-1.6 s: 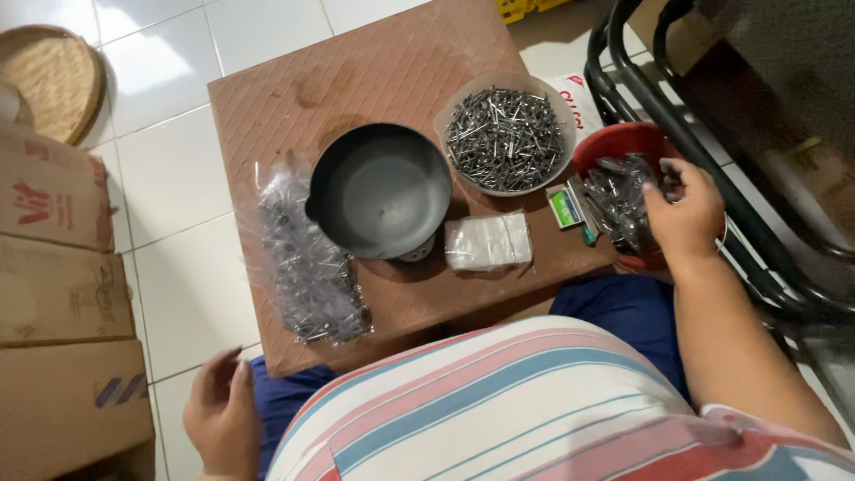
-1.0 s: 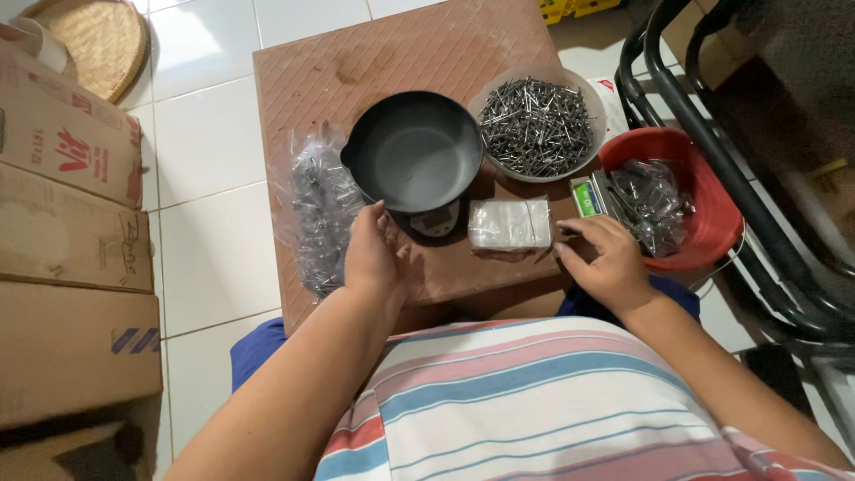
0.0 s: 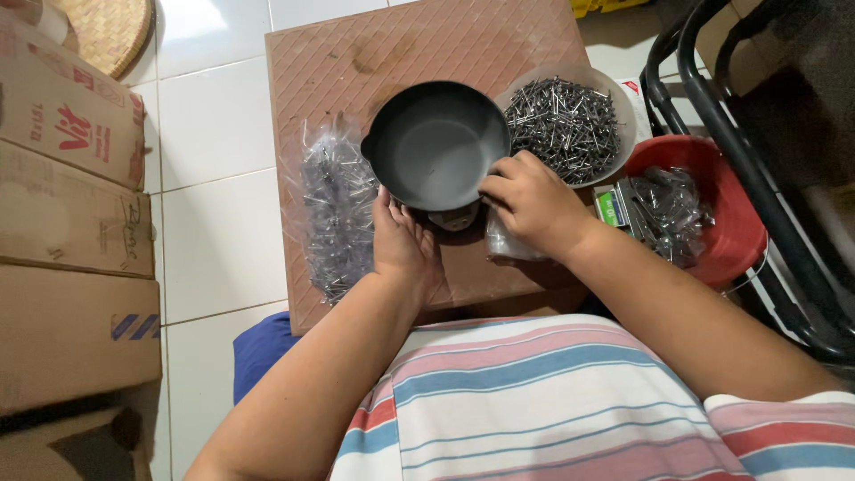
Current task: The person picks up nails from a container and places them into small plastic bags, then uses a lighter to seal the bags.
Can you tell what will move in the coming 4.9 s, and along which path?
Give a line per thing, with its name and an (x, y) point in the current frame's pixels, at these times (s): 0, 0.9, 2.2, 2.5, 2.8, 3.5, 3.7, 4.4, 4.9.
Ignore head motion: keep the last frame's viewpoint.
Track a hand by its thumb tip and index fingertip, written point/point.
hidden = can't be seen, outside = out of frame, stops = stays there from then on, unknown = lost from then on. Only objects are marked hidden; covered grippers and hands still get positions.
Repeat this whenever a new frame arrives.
metal stapler with green tip: (625, 208) (625, 208) (631, 212) (642, 209) (511, 252) (423, 255) (421, 254) stops
small plastic bag of nails: hidden hidden (340, 294) (340, 294) (340, 294) (342, 285) (343, 288) (379, 311) (410, 330)
left hand: (378, 164)/(388, 170) (380, 189)/(393, 185) (282, 322)/(302, 292) (300, 326)/(309, 301) (328, 304)/(322, 273) (350, 278)/(346, 268) (349, 284)/(346, 277) (356, 306)/(353, 297) (402, 325)/(415, 308)
right hand: (491, 201)/(487, 193) (485, 203)/(488, 198) (622, 238)/(638, 197) (650, 226)/(665, 198) (521, 272)/(503, 231) (436, 271)/(423, 245) (436, 274)/(422, 246) (403, 308)/(390, 298) (406, 325)/(405, 320)

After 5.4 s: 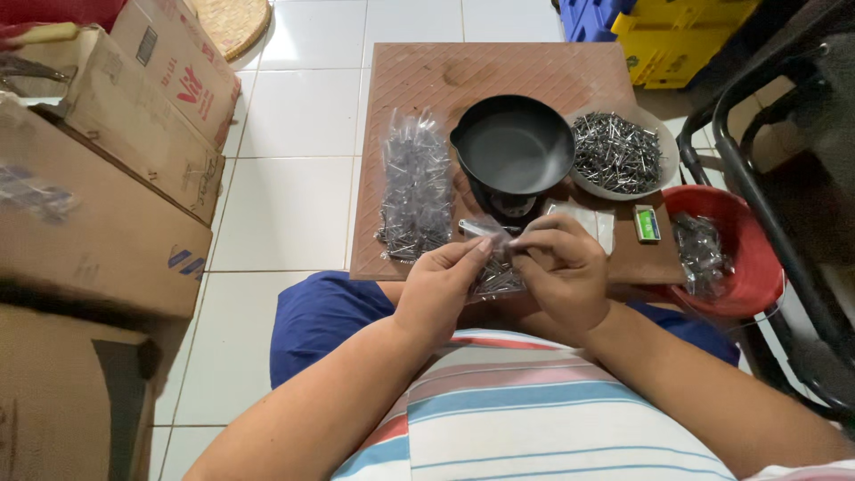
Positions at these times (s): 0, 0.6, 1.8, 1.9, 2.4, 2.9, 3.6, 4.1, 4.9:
small plastic bag of nails: (496, 267) (509, 251) (520, 256) (518, 257) (512, 277) (514, 270) (503, 266) (481, 249) (465, 243)
left hand: (488, 240)/(493, 238) (515, 227)/(514, 226) (510, 236)/(510, 223) (507, 234)/(511, 227) (498, 247)/(504, 239) (505, 245)/(508, 234) (486, 243)/(497, 237) (472, 229)/(471, 228) (452, 229)/(454, 228)
right hand: (510, 251)/(515, 239) (513, 231)/(525, 213) (521, 233)/(529, 208) (520, 234)/(524, 211) (521, 252)/(516, 240) (521, 242)/(517, 228) (507, 245)/(511, 236) (497, 226)/(499, 215) (488, 256)/(497, 252)

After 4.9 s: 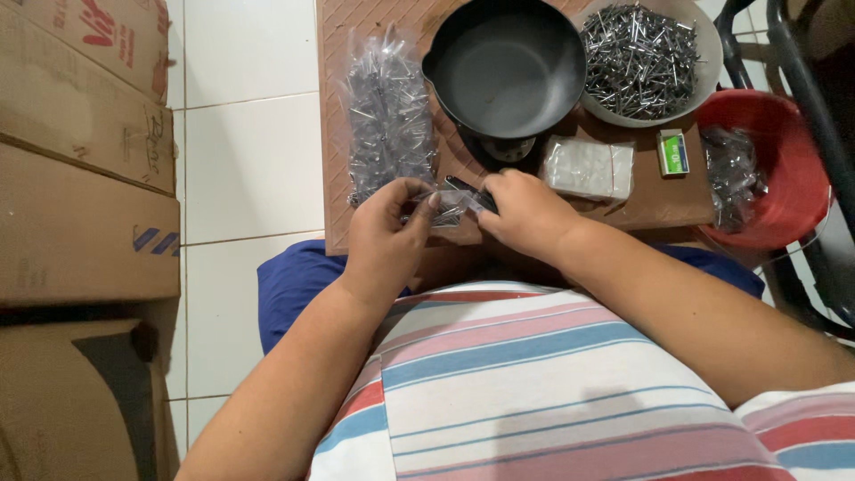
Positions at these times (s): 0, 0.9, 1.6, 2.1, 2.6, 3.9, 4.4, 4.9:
metal stapler with green tip: (472, 192) (526, 182) (519, 190) (518, 192) (516, 188) (569, 124) hidden hidden
small plastic bag of nails: (450, 207) (486, 217) (482, 226) (481, 227) (486, 229) (521, 149) outside outside
left hand: (431, 195)/(435, 193) (475, 212)/(470, 206) (478, 213)/(474, 209) (509, 245)/(481, 205) (508, 233)/(485, 202) (470, 196)/(466, 170) (390, 195)/(391, 183) (398, 204)/(396, 172)
right hand: (482, 210)/(492, 203) (518, 212)/(518, 168) (509, 221)/(513, 193) (507, 221)/(507, 193) (501, 218)/(503, 195) (538, 146)/(571, 159) outside outside

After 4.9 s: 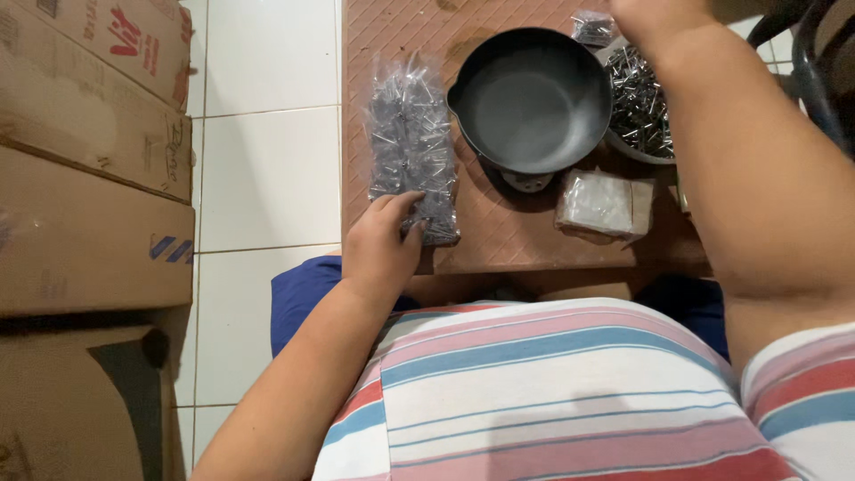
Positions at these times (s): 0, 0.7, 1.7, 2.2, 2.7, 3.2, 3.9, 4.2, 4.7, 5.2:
metal stapler with green tip: hidden (493, 222) (513, 234) stops
small plastic bag of nails: (406, 224) (460, 225) (498, 237) (501, 248) (506, 256) (509, 251) (513, 276) stops
left hand: (418, 227)/(419, 195) (436, 208)/(443, 211) (504, 249)/(501, 218) (495, 244)/(501, 232) (496, 231)/(509, 247) (492, 225)/(519, 232) (505, 237)/(517, 225) (507, 244)/(522, 241) (504, 244)/(513, 226) (499, 253)/(504, 244)
right hand: outside (507, 238)/(507, 221) (517, 221)/(520, 216) (518, 230)/(520, 223) (511, 237)/(515, 229) (519, 223)/(530, 221) (524, 252)/(535, 244) (527, 252)/(526, 241) (527, 252)/(521, 243) (530, 254)/(516, 248)

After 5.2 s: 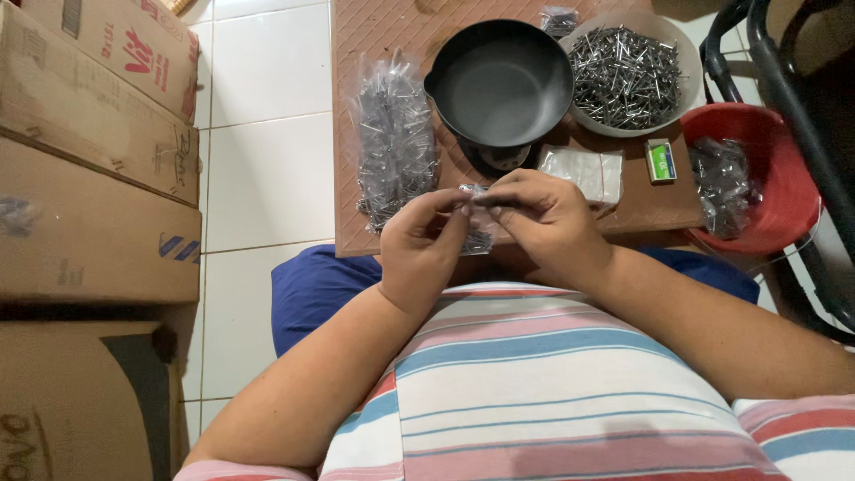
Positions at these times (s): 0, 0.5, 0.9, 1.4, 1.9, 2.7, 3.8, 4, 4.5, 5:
metal stapler with green tip: (472, 191) (472, 191) (472, 191) (472, 191) (472, 191) (472, 191) (472, 191) (472, 191) (478, 195) (498, 182)
small plastic bag of nails: (477, 230) (478, 230) (485, 231) (481, 236) (481, 247) (483, 248) (481, 234) (470, 227) (453, 221) (453, 221)
left hand: (464, 208)/(466, 197) (468, 212)/(472, 196) (486, 225)/(479, 207) (480, 218)/(471, 191) (471, 222)/(473, 212) (471, 226)/(476, 213) (468, 212)/(470, 209) (456, 205)/(457, 205) (432, 204)/(436, 204) (434, 205)/(436, 205)
right hand: (492, 208)/(478, 201) (495, 207)/(478, 200) (498, 211)/(495, 198) (489, 214)/(483, 203) (489, 219)/(482, 209) (493, 233)/(484, 221) (492, 215)/(490, 201) (494, 207)/(491, 192) (506, 210)/(508, 204) (495, 200)/(492, 178)

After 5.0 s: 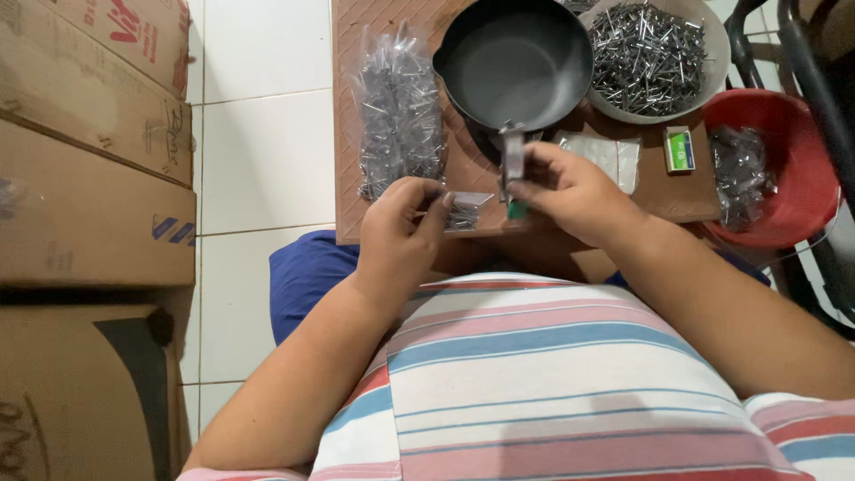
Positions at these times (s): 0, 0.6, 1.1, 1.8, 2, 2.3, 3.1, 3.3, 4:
metal stapler with green tip: (513, 171) (525, 185) (522, 190) (522, 185) (523, 182) (540, 151) outside outside (553, 88)
small plastic bag of nails: (464, 211) (485, 219) (490, 224) (490, 226) (494, 229) (487, 217) outside outside outside
small plastic bag of nails: hidden hidden hidden hidden hidden hidden (383, 158) (383, 158) (389, 185)
left hand: (443, 194)/(445, 194) (473, 203)/(471, 199) (479, 208)/(475, 204) (512, 235)/(484, 200) (510, 231)/(486, 203) (497, 218)/(481, 188) (447, 155)/(449, 145) (433, 152)/(436, 144) (387, 182)/(393, 165)
right hand: (507, 189)/(505, 165) (509, 212)/(517, 163) (509, 212)/(518, 173) (507, 209)/(510, 188) (508, 205)/(513, 187) (517, 170)/(516, 152) outside outside (548, 115)/(532, 113)

